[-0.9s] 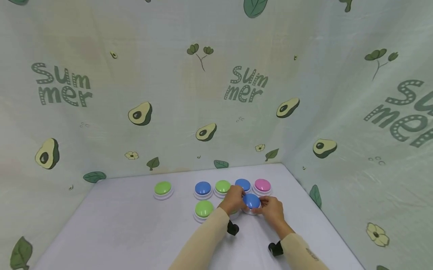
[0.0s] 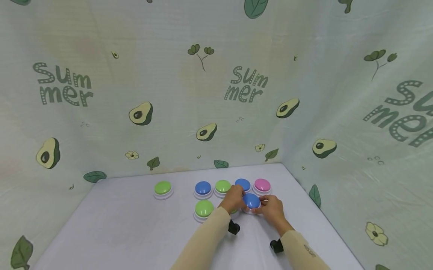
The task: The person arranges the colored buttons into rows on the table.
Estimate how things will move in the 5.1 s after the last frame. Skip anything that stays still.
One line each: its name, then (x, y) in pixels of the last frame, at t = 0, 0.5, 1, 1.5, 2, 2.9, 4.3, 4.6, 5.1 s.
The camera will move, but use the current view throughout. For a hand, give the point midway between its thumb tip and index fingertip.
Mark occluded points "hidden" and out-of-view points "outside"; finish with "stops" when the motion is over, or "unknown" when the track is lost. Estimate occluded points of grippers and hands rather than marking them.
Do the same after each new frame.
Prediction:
green button with white base: (163, 189) (163, 189) (163, 189) (163, 189) (160, 187) (161, 199) (161, 203) (161, 204) (163, 208)
left hand: (249, 205) (248, 204) (222, 190) (172, 186) (161, 189) (158, 203) (156, 210) (156, 210) (158, 214)
right hand: (258, 208) (257, 206) (242, 196) (216, 196) (197, 196) (169, 206) (167, 206) (167, 207) (169, 211)

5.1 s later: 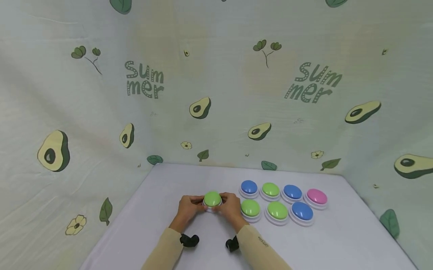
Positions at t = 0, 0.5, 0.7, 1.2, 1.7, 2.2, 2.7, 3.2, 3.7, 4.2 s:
green button with white base: (212, 200) (225, 196) (236, 195) (268, 196) (299, 200) (324, 205) (332, 211) (333, 214) stops
left hand: (207, 205) (219, 201) (230, 200) (262, 200) (295, 205) (319, 214) (334, 225) (335, 230) (335, 232) (335, 234)
right hand: (217, 204) (229, 201) (241, 200) (274, 201) (307, 206) (331, 212) (341, 217) (341, 221) stops

